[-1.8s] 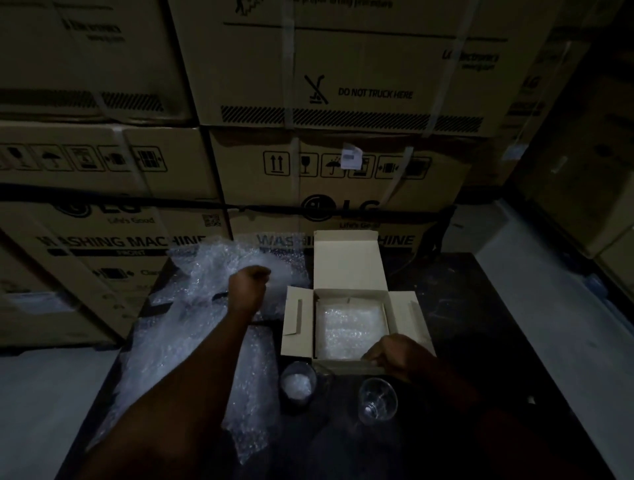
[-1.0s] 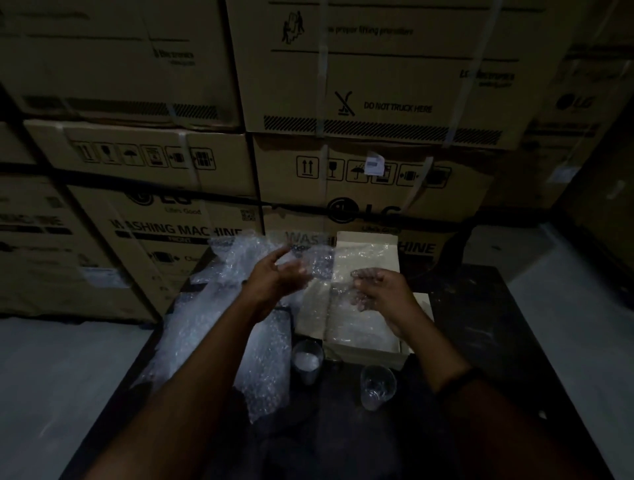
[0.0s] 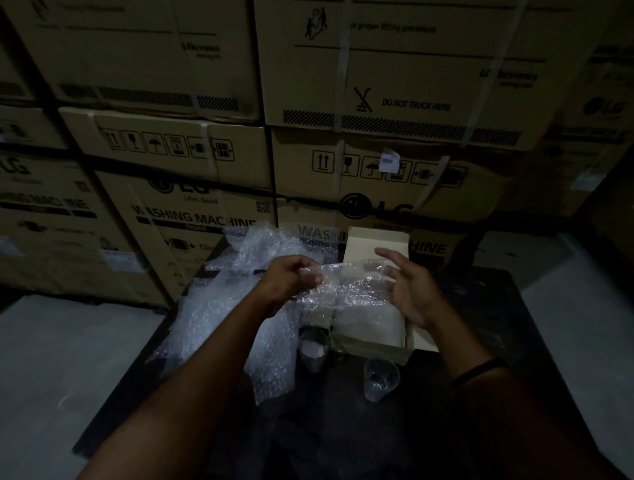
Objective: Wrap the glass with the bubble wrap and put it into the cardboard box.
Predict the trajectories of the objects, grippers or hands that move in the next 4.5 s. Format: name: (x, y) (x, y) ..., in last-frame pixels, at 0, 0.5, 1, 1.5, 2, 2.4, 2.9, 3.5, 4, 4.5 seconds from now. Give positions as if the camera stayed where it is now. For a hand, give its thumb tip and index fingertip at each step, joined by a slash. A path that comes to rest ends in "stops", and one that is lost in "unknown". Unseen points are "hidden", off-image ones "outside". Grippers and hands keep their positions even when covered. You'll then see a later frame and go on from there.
clear drinking glass: (314, 349) (314, 349) (314, 349) (314, 349) (315, 348) (321, 338) (319, 335) (323, 334) (333, 321) (359, 311)
small bubble wrap sheet: (349, 292) (343, 292) (338, 299) (348, 292) (344, 306) (325, 317) (324, 323) (324, 320) (336, 308) hidden
left hand: (321, 281)/(318, 273) (315, 261)/(326, 278) (323, 295)/(322, 279) (277, 341)/(291, 320) (322, 370)/(313, 338) (328, 350)/(319, 319) (326, 351)/(317, 316) (329, 350)/(324, 317) (334, 328)/(331, 302) (318, 328)/(313, 307)
right hand: (386, 257)/(371, 255) (366, 285)/(360, 283) (352, 300)/(348, 285) (363, 306)/(353, 296) (353, 318)/(353, 320) (339, 316)/(331, 308) (347, 325)/(328, 311) (345, 331)/(321, 317) (349, 318)/(347, 312) (368, 300)/(370, 302)

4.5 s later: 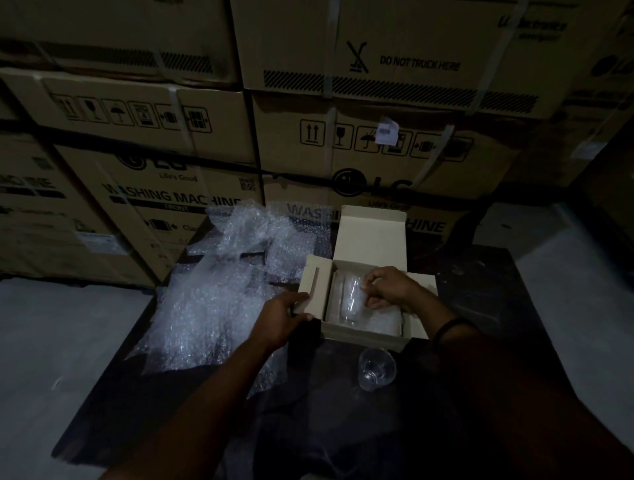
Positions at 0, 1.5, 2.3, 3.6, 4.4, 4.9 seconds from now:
clear drinking glass: (376, 368) (334, 366) (307, 362) stops
small bubble wrap sheet: (289, 255) (289, 255) (289, 255) (304, 252) (345, 288) (339, 277)
left hand: (310, 318)/(304, 295) (339, 382)/(330, 332) (286, 278)/(279, 274) (288, 233)/(287, 223) (312, 276)/(315, 239) (306, 246)/(305, 253)
right hand: (363, 287)/(364, 290) (353, 321)/(353, 313) (352, 323)/(359, 302) (357, 274)/(371, 261) (370, 273)/(390, 233) (370, 255)/(374, 264)

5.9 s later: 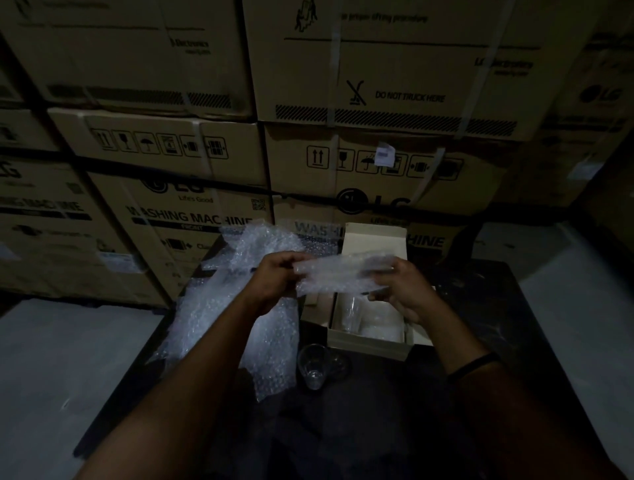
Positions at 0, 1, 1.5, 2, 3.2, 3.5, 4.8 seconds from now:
small bubble wrap sheet: (343, 274) (341, 305) (352, 299) (323, 327) (309, 363) (307, 362) (313, 362)
left hand: (302, 275)/(313, 264) (315, 286)/(320, 276) (281, 370)/(300, 342) (311, 387)/(312, 351) (306, 388)/(309, 351) (302, 386)/(307, 353) (275, 268)/(276, 264)
right hand: (370, 277)/(365, 266) (353, 301)/(340, 284) (368, 320)/(354, 297) (333, 336)/(337, 328) (325, 367)/(308, 361) (329, 372)/(310, 369) (359, 324)/(365, 309)

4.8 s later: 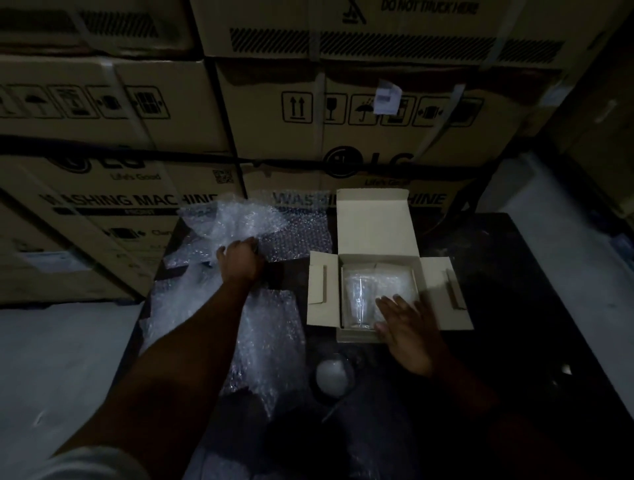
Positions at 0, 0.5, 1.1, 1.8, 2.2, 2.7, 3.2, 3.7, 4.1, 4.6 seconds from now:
small bubble wrap sheet: (238, 228) (288, 237) (350, 305) (376, 307) (369, 307) (366, 326) (376, 324) (366, 300) (368, 304) (367, 327)
left hand: (260, 256)/(259, 250) (260, 250)/(263, 224) (295, 290)/(297, 259) (308, 282)/(299, 256) (301, 284)/(298, 256) (285, 288)/(302, 264) (323, 304)/(314, 286) (307, 287)/(312, 277) (289, 284)/(307, 287) (320, 296)/(320, 284)
right hand: (380, 322)/(376, 295) (381, 313)/(395, 282) (384, 258)/(372, 254) (406, 266)/(406, 243) (405, 286)/(401, 277) (378, 290)/(385, 296) (374, 295)/(373, 273) (401, 282)/(396, 268) (421, 285)/(405, 286) (366, 304)/(350, 287)

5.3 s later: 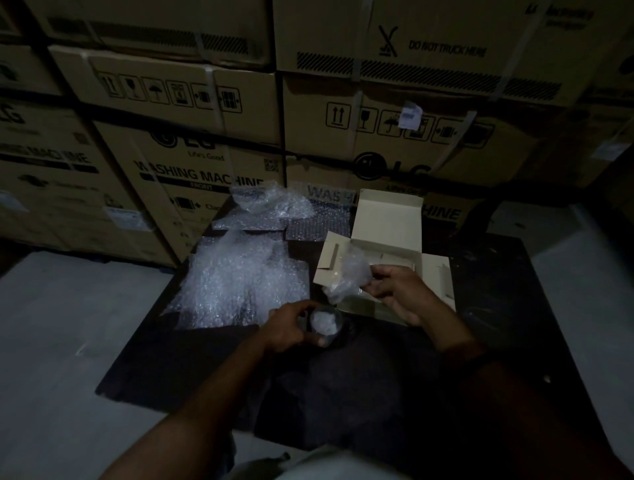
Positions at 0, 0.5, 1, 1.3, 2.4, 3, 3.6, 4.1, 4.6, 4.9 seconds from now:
clear drinking glass: (324, 326) (325, 335) (324, 335) (322, 335) (323, 331) (324, 330) (365, 293) (394, 279) (397, 287) (393, 286)
small bubble wrap sheet: (349, 274) (322, 320) (323, 317) (321, 322) (325, 320) (325, 322) (375, 285) hidden hidden hidden
left hand: (325, 345)/(323, 309) (319, 341)/(319, 317) (311, 337)/(312, 314) (304, 334)/(308, 317) (292, 323)/(303, 315) (285, 315)/(301, 309) (313, 291)/(321, 287) (361, 291)/(360, 260) (361, 292)/(363, 253) (364, 292)/(364, 252)
right hand: (369, 294)/(358, 274) (338, 323)/(332, 316) (338, 327)/(322, 302) (329, 329)/(319, 318) (335, 328)/(323, 321) (331, 327)/(326, 304) (363, 307)/(373, 273) (404, 280)/(386, 261) (392, 294)/(391, 270) (384, 301)/(389, 271)

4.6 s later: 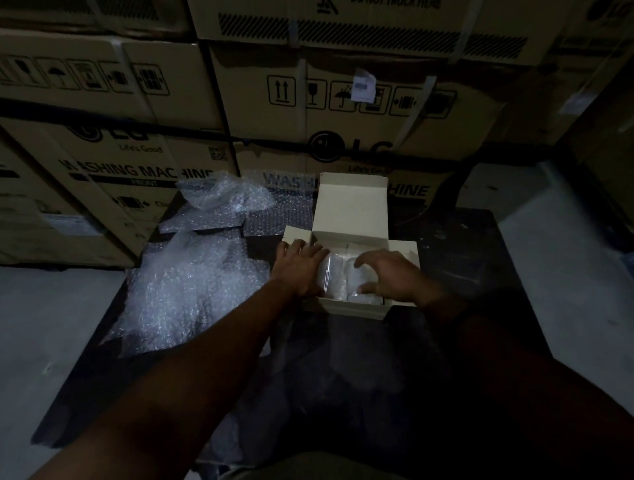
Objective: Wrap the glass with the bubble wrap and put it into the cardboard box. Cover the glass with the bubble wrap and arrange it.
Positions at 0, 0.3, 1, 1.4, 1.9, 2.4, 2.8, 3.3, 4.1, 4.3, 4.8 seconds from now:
large bubble wrap sheet: (241, 287) (241, 287) (241, 287) (241, 287) (241, 287) (244, 313) (243, 316) (229, 307) (307, 297) (311, 287) (328, 294)
left hand: (325, 291)/(325, 247) (328, 290)/(325, 245) (325, 287)/(319, 246) (310, 297)/(313, 288) (264, 296)/(264, 287) (211, 318)/(223, 304) (210, 312)/(217, 300) (216, 287)/(219, 270) (264, 277)/(264, 283) (264, 269)/(263, 260) (290, 280)/(289, 248)
right hand: (357, 290)/(356, 264) (349, 299)/(355, 264) (355, 297)/(357, 259) (361, 309)/(361, 278) (341, 310)/(343, 272) (291, 339)/(293, 297) (288, 336)/(291, 301) (253, 335)/(273, 293) (324, 286)/(310, 287) (339, 288)/(341, 274) (365, 287)/(368, 265)

